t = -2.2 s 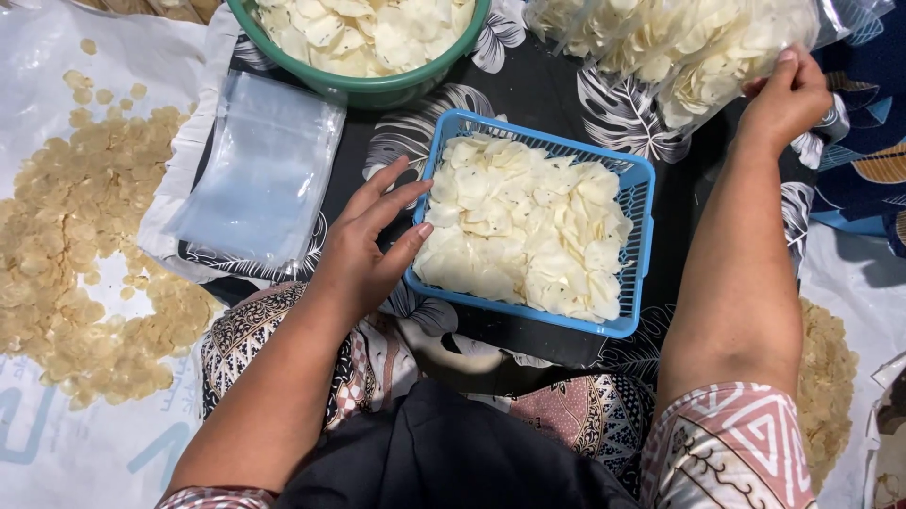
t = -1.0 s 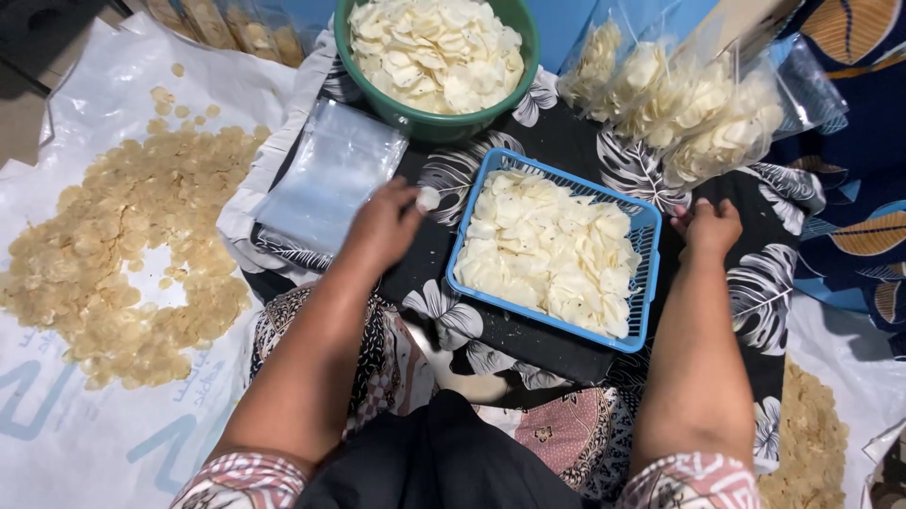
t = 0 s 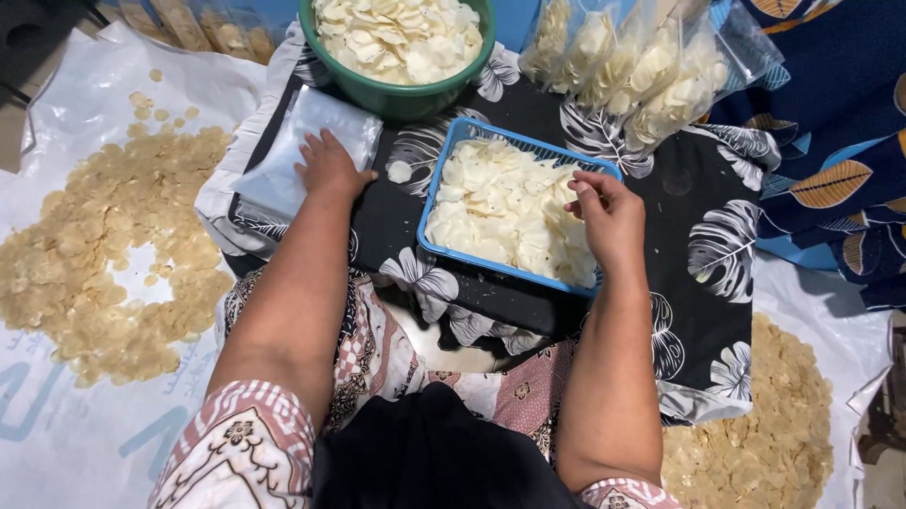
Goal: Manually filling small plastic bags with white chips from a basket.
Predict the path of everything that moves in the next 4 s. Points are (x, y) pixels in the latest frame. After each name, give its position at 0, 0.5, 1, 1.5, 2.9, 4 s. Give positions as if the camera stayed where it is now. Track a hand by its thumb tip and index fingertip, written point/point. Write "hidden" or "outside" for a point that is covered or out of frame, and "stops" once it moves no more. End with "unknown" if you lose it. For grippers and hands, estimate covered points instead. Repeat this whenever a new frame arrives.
clear plastic bag: (311, 156) (319, 128) (529, 145) (538, 150) (558, 121) (499, 199)
left hand: (372, 174)/(320, 133) (329, 134)/(344, 91) (509, 220)/(526, 164) (514, 214)/(526, 160) (472, 190)/(485, 168) (515, 208)/(479, 133)
right hand: (583, 186)/(576, 175) (566, 178)/(553, 175) (556, 182)/(553, 180) (493, 235)/(518, 236) (528, 184)/(559, 124) (479, 184)/(484, 136)

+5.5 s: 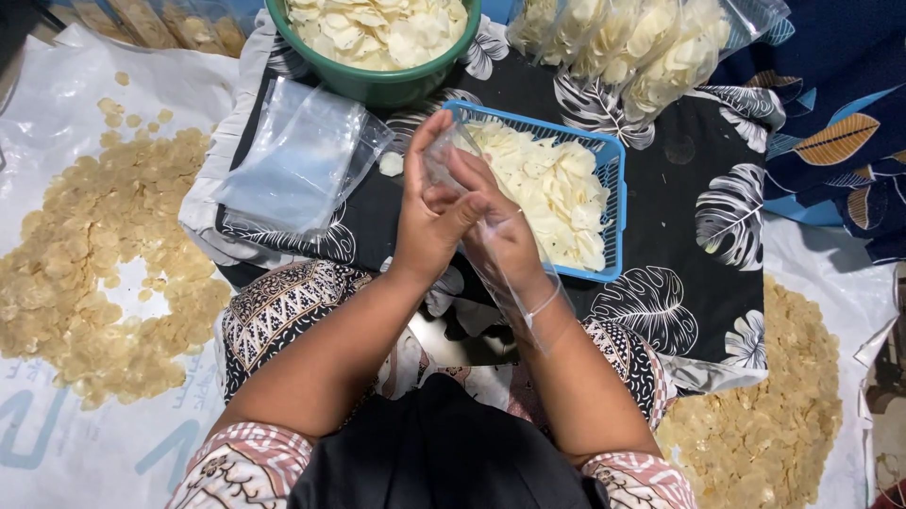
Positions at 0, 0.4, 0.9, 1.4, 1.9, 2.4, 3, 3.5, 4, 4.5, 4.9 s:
clear plastic bag: (498, 233) (498, 242) (520, 230) (513, 227) (504, 203) (497, 212) (541, 225) (503, 237) (471, 238) (376, 186) (407, 190)
left hand: (488, 198)/(436, 116) (503, 212)/(437, 119) (485, 212)/(445, 112) (539, 271)/(528, 198) (547, 319)/(538, 297) (562, 332)/(552, 317) (492, 227)/(466, 172) (456, 176)/(450, 128) (422, 153)/(423, 133) (284, 111)/(279, 92) (306, 144)/(281, 122)
right hand: (460, 218)/(454, 153) (484, 204)/(439, 167) (486, 218)/(498, 144) (504, 221)/(475, 149) (494, 188)/(499, 140) (488, 203)/(505, 125) (544, 189)/(520, 120) (490, 206)/(469, 141) (452, 209)/(433, 150) (450, 281)/(436, 219) (483, 282)/(462, 224)

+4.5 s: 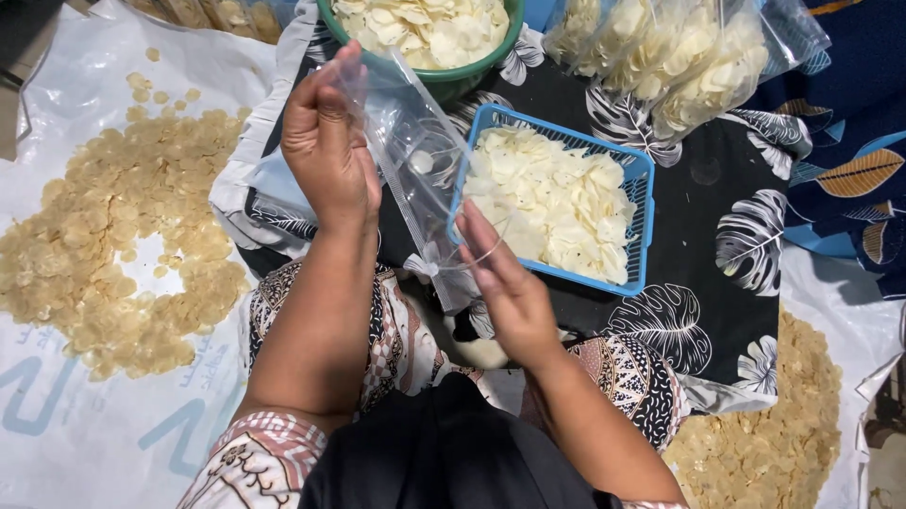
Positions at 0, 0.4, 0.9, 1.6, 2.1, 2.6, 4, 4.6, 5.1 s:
clear plastic bag: (418, 177) (449, 183) (469, 210) (494, 214) (511, 196) (550, 186) (489, 220) (513, 207) (482, 188)
left hand: (335, 92)/(332, 74) (351, 128)/(329, 104) (391, 128)/(387, 127) (421, 139)/(419, 71) (521, 209)/(463, 111) (576, 262)/(519, 171) (434, 138)/(445, 100) (505, 186)/(463, 124) (527, 204)/(490, 152)
right hand: (479, 278)/(473, 215) (517, 282)/(499, 222) (484, 286)/(481, 208) (486, 215)/(494, 147) (482, 165)/(491, 109) (548, 156)/(545, 87) (462, 192)/(488, 115) (516, 164)/(481, 158) (464, 194)/(447, 159)

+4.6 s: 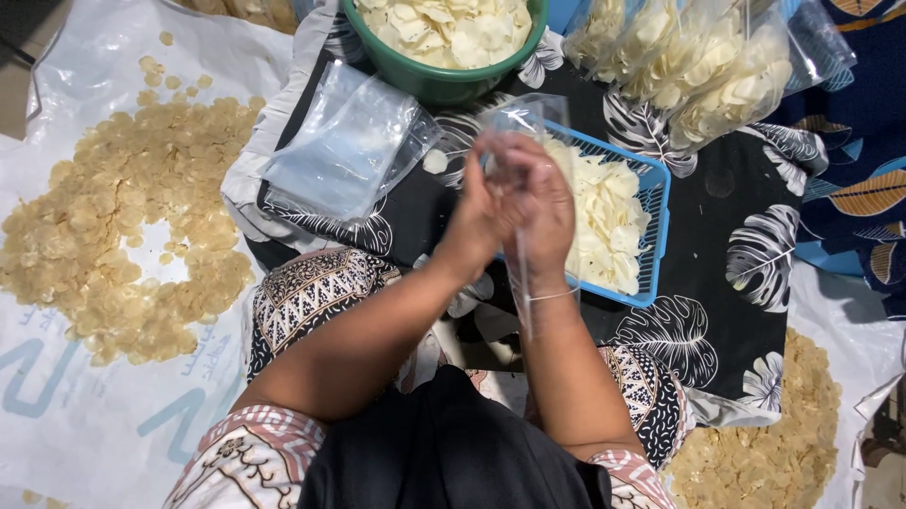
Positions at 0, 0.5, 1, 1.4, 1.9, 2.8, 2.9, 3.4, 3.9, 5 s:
clear plastic bag: (535, 209) (503, 188) (529, 175) (471, 144) (535, 130) (453, 116) (438, 109) (499, 140) (511, 152) (507, 151)
left hand: (528, 187)/(487, 122) (548, 207)/(511, 152) (523, 176)/(512, 156) (438, 132)/(444, 110) (479, 182)/(449, 142) (469, 159)/(434, 72) (467, 155)/(421, 74) (496, 197)/(471, 96) (490, 201)/(484, 106) (488, 200)/(477, 106)
right hand: (542, 166)/(506, 158) (485, 194)/(470, 158) (510, 171)/(498, 146) (490, 201)/(469, 170) (589, 177)/(581, 173) (619, 211)/(613, 205) (600, 210)/(609, 208) (624, 188)/(627, 193) (624, 149)/(619, 133) (627, 185)/(628, 180)

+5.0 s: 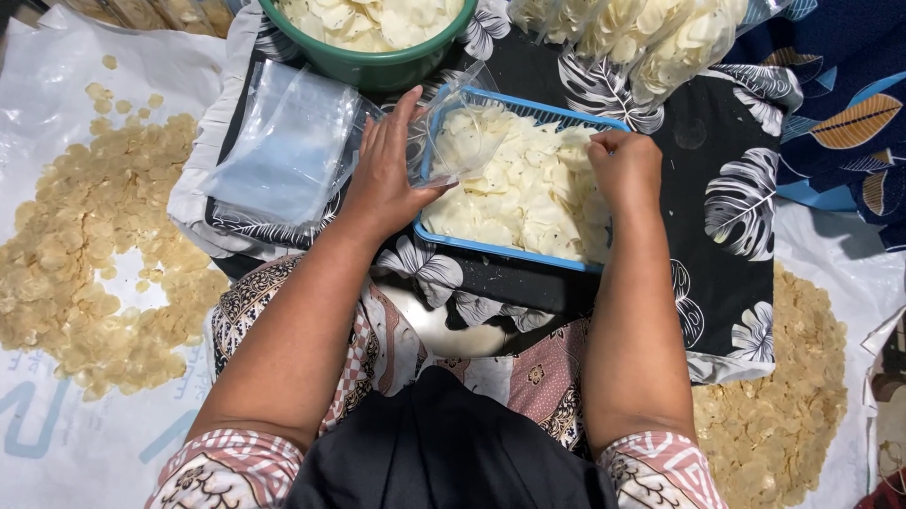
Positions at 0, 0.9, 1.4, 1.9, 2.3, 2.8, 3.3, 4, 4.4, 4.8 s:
white chip: hidden hidden hidden hidden (566, 114) (545, 122) hidden hidden hidden hidden
right hand: (595, 151)/(596, 145) (596, 132)/(587, 127) (576, 191)/(563, 166) (565, 193)/(572, 159) (561, 125)/(575, 98) (524, 129)/(535, 86) (526, 180)/(523, 166) (555, 153)/(552, 152) (528, 123)/(527, 115) (535, 123)/(524, 116)

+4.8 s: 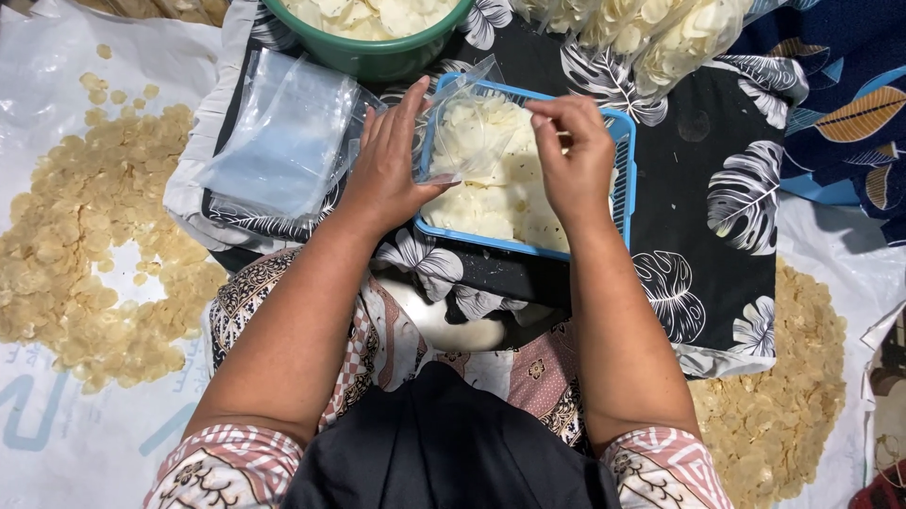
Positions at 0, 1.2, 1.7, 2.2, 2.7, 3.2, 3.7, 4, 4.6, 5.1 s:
white chip: hidden hidden hidden hidden hidden hidden hidden hidden (513, 144) (492, 110)
right hand: (539, 119)/(527, 113) (562, 108)/(573, 109) (522, 118)/(522, 113) (504, 171)/(505, 168) (514, 161)/(510, 161) (565, 100)/(570, 105) (537, 113)/(534, 110) (502, 185)/(504, 160) (530, 146)/(532, 149) (513, 119)/(512, 117)

